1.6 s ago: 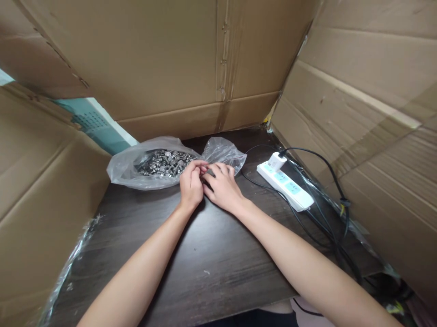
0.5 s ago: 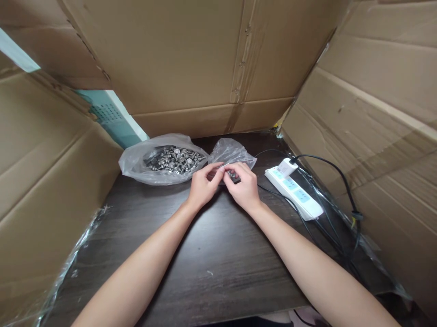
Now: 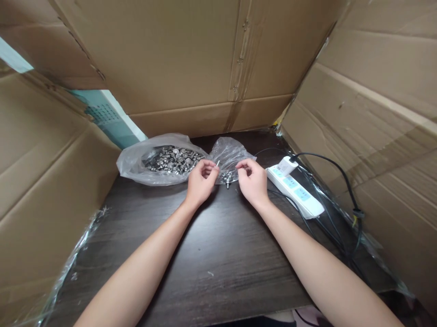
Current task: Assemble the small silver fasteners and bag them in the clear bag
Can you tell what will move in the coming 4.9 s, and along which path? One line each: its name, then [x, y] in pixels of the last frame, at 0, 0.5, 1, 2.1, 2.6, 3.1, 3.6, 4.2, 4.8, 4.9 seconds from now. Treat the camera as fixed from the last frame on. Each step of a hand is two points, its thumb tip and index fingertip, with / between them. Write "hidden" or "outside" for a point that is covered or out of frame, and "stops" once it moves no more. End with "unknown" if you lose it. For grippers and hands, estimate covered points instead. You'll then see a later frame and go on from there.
small silver screw: [216, 165] [212, 168] [215, 169] [221, 173] [222, 172] [225, 170] [224, 171] [222, 172] stops
left hand: [217, 168]/[214, 167] [213, 172]/[213, 169] [214, 172]/[215, 169] [222, 175]/[225, 171] [225, 175]/[225, 170] [225, 174]/[228, 169] [224, 172]/[224, 172] [223, 173]/[224, 179] [220, 172]/[219, 181] [219, 172]/[218, 181]
right hand: [241, 171]/[235, 170] [227, 177]/[226, 175] [227, 178]/[224, 176] [226, 177]/[222, 176] [228, 175]/[222, 172] [231, 172]/[227, 169] [229, 171]/[227, 168] [228, 174]/[222, 170] [226, 173]/[219, 173] [226, 173]/[219, 173]

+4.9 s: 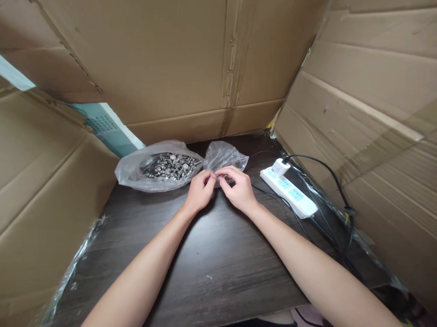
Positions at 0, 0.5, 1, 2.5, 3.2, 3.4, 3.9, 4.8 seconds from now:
right hand: [221, 177]/[214, 177] [218, 179]/[213, 176] [216, 180]/[213, 177] [221, 179]/[219, 185] [219, 180]/[223, 196] [220, 180]/[220, 192] [219, 179]/[221, 194] [220, 177]/[222, 184]

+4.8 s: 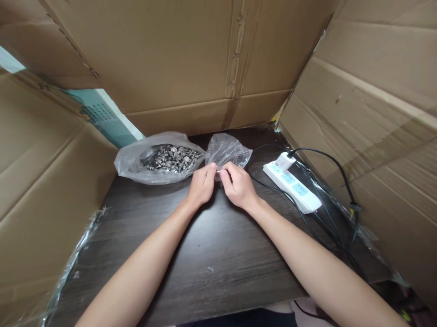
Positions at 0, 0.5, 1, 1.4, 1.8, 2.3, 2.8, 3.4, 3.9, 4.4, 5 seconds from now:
left hand: [214, 164]/[215, 180] [226, 174]/[226, 162] [225, 174]/[228, 162] [222, 174]/[225, 169] [220, 174]/[223, 169] [221, 172]/[221, 168] [221, 171]/[222, 166] [221, 171]/[222, 164] [221, 171]/[223, 163] [224, 174]/[226, 167] [223, 173]/[225, 168]
right hand: [223, 170]/[224, 178] [229, 165]/[229, 174] [229, 166]/[229, 176] [226, 167]/[226, 176] [231, 162]/[229, 174] [231, 162]/[230, 178] [233, 161]/[225, 171] [231, 163]/[227, 177] [228, 164]/[227, 173] [226, 168]/[225, 171] [229, 165]/[228, 173]

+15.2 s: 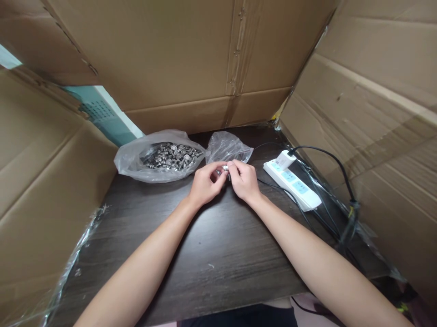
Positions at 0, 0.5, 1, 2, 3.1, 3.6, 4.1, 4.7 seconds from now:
left hand: [226, 173]/[230, 165] [226, 173]/[229, 164] [226, 173]/[230, 165] [224, 172]/[228, 164] [226, 172]/[228, 164] [227, 173]/[228, 166] [226, 173]/[228, 167] [177, 153]/[172, 153]
right hand: [229, 163]/[232, 175] [229, 163]/[232, 175] [228, 163]/[232, 176] [227, 164]/[227, 174] [227, 166]/[228, 173] [227, 166]/[229, 174] [227, 167]/[229, 175] [237, 163]/[235, 167]

